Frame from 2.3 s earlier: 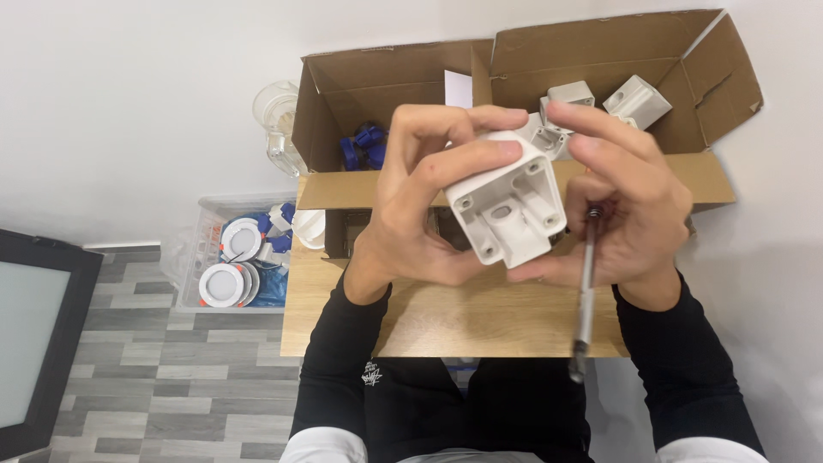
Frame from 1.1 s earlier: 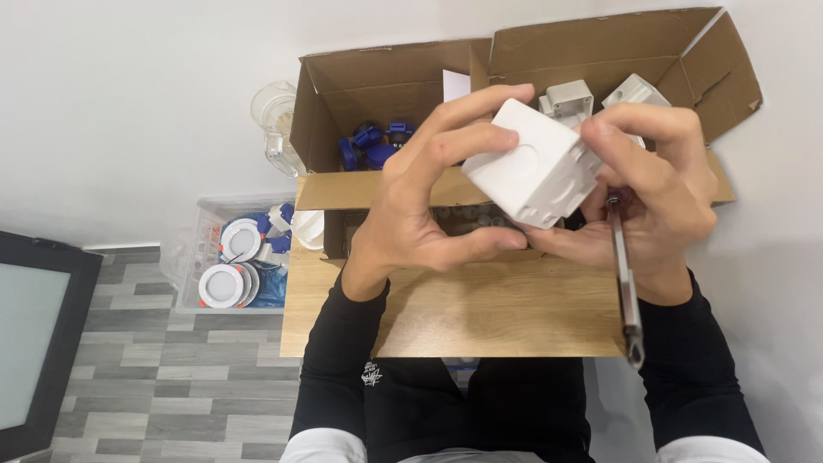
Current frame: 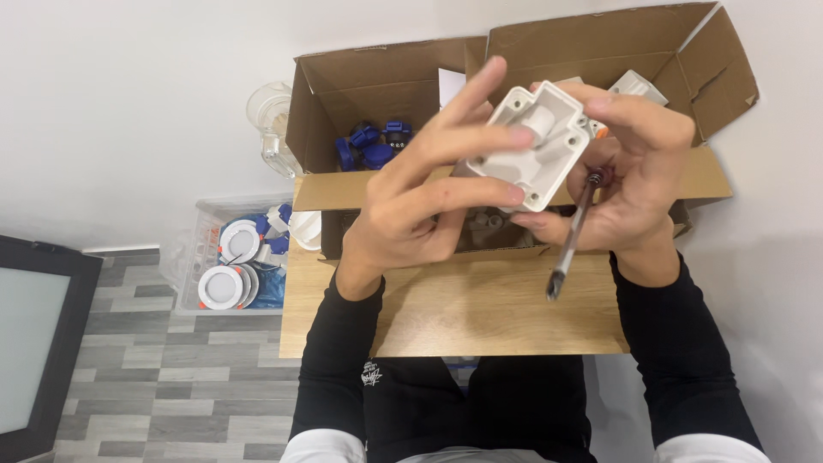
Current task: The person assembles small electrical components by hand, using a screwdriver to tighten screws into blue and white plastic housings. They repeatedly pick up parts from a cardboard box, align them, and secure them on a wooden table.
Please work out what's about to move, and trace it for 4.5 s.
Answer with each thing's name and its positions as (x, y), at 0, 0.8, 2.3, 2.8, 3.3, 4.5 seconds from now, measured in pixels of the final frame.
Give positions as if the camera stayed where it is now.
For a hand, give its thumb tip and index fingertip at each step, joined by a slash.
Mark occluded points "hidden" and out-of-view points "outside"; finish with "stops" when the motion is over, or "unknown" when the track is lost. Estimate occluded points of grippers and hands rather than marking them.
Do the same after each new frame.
white plastic housing: (530, 145) (486, 130) (674, 75) (633, 138) stops
orange-handled screwdriver: (585, 206) (564, 214) (714, 73) (707, 82) hidden (438, 331)
clear glass mug: (273, 123) (273, 123) (273, 123) (273, 123) (273, 123) (205, 167)
left hand: (478, 169)/(518, 191) (473, 175)/(470, 86) (467, 108)/(459, 99) (357, 109)/(344, 103) (179, 150)/(162, 142) (235, 194)/(203, 233)
right hand: (522, 216)/(599, 117) (512, 179)/(530, 164) (670, 84)/(714, 106) (658, 82)/(707, 92) unknown

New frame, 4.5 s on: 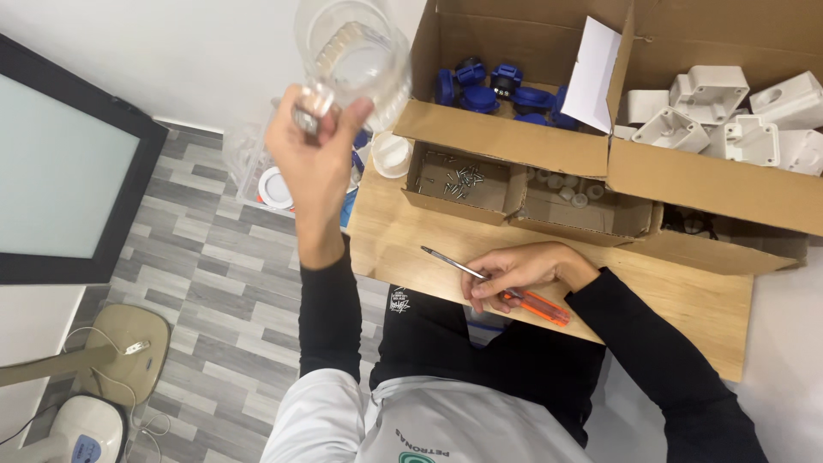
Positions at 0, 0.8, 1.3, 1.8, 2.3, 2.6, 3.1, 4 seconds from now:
orange-handled screwdriver: (502, 288) (452, 258) (446, 255) (441, 254) (436, 255) (492, 285) stops
clear glass mug: (358, 62) (632, 343) (641, 367) (632, 375) (538, 348) (359, 105) (359, 83) (383, 87)
left hand: (369, 98)/(331, 130) (521, 426)/(476, 424) (508, 450)/(489, 444) (496, 462)/(472, 456) (407, 439)/(430, 405) (359, 158)/(339, 179) (359, 65)/(341, 88) (400, 71)/(387, 93)
right hand: (474, 295)/(469, 301) (470, 279)/(462, 282) (475, 271)/(468, 273) (403, 266)/(399, 269) (343, 280)/(343, 284) (470, 296)/(462, 298) (474, 296)/(463, 298) (469, 281)/(460, 297)

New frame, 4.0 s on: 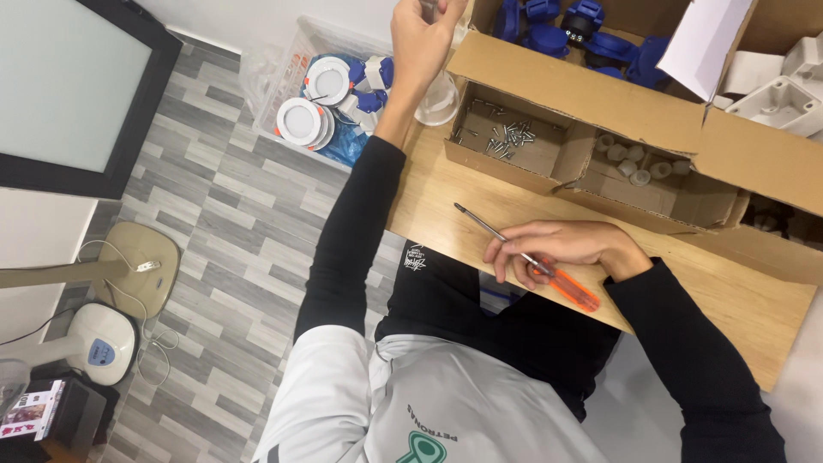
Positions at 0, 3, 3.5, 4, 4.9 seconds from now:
orange-handled screwdriver: (531, 260) (576, 239) (576, 240) (574, 246) (569, 242)
clear glass mug: (444, 10) hidden hidden (481, 60) hidden
blue and white socket assembly: hidden hidden hidden (363, 107) (310, 128)
right hand: (504, 251)/(489, 266) (543, 241)/(541, 236) (542, 232)/(535, 229) (539, 231)/(538, 222) (540, 243)/(545, 231)

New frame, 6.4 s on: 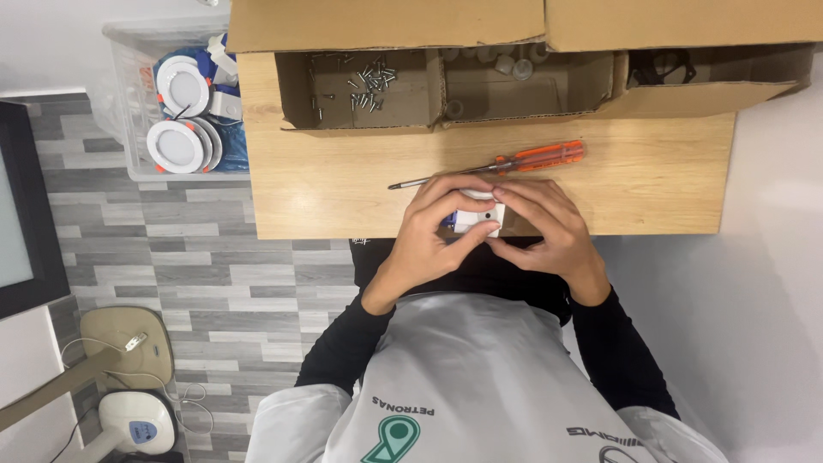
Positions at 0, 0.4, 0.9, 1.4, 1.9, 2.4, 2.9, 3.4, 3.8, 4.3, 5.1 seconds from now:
orange-handled screwdriver: (495, 166) (495, 166) (495, 166) (495, 166) (495, 166) (495, 166) (495, 166) (495, 166) (495, 166) (497, 168) (634, 190)
blue and white socket assembly: (473, 215) (477, 222) (471, 216) (464, 217) (465, 211) (473, 210) (466, 212) (466, 210) (467, 209) (467, 209) (441, 201)
small translucent threaded cap: (487, 215) (481, 215) (472, 215) (464, 215) (467, 210) (480, 208) hidden hidden hidden hidden hidden
left hand: (499, 224)/(495, 207) (485, 229)/(503, 227) (508, 244)/(521, 237) (492, 234)/(500, 219) (498, 235)/(494, 219) (487, 219)/(490, 221) (475, 110)/(458, 114) outside outside/(426, 462) (491, 302)/(515, 299) (423, 229)/(467, 198)
right hand: (482, 230)/(494, 192) (481, 229)/(494, 193) (484, 225)/(494, 192) (474, 230)/(488, 192) (474, 229)/(489, 193) (476, 226)/(492, 189) (474, 228)/(490, 192) (474, 233)/(491, 192) (529, 184)/(546, 156) (545, 170)/(552, 154) (710, 212)/(718, 203)

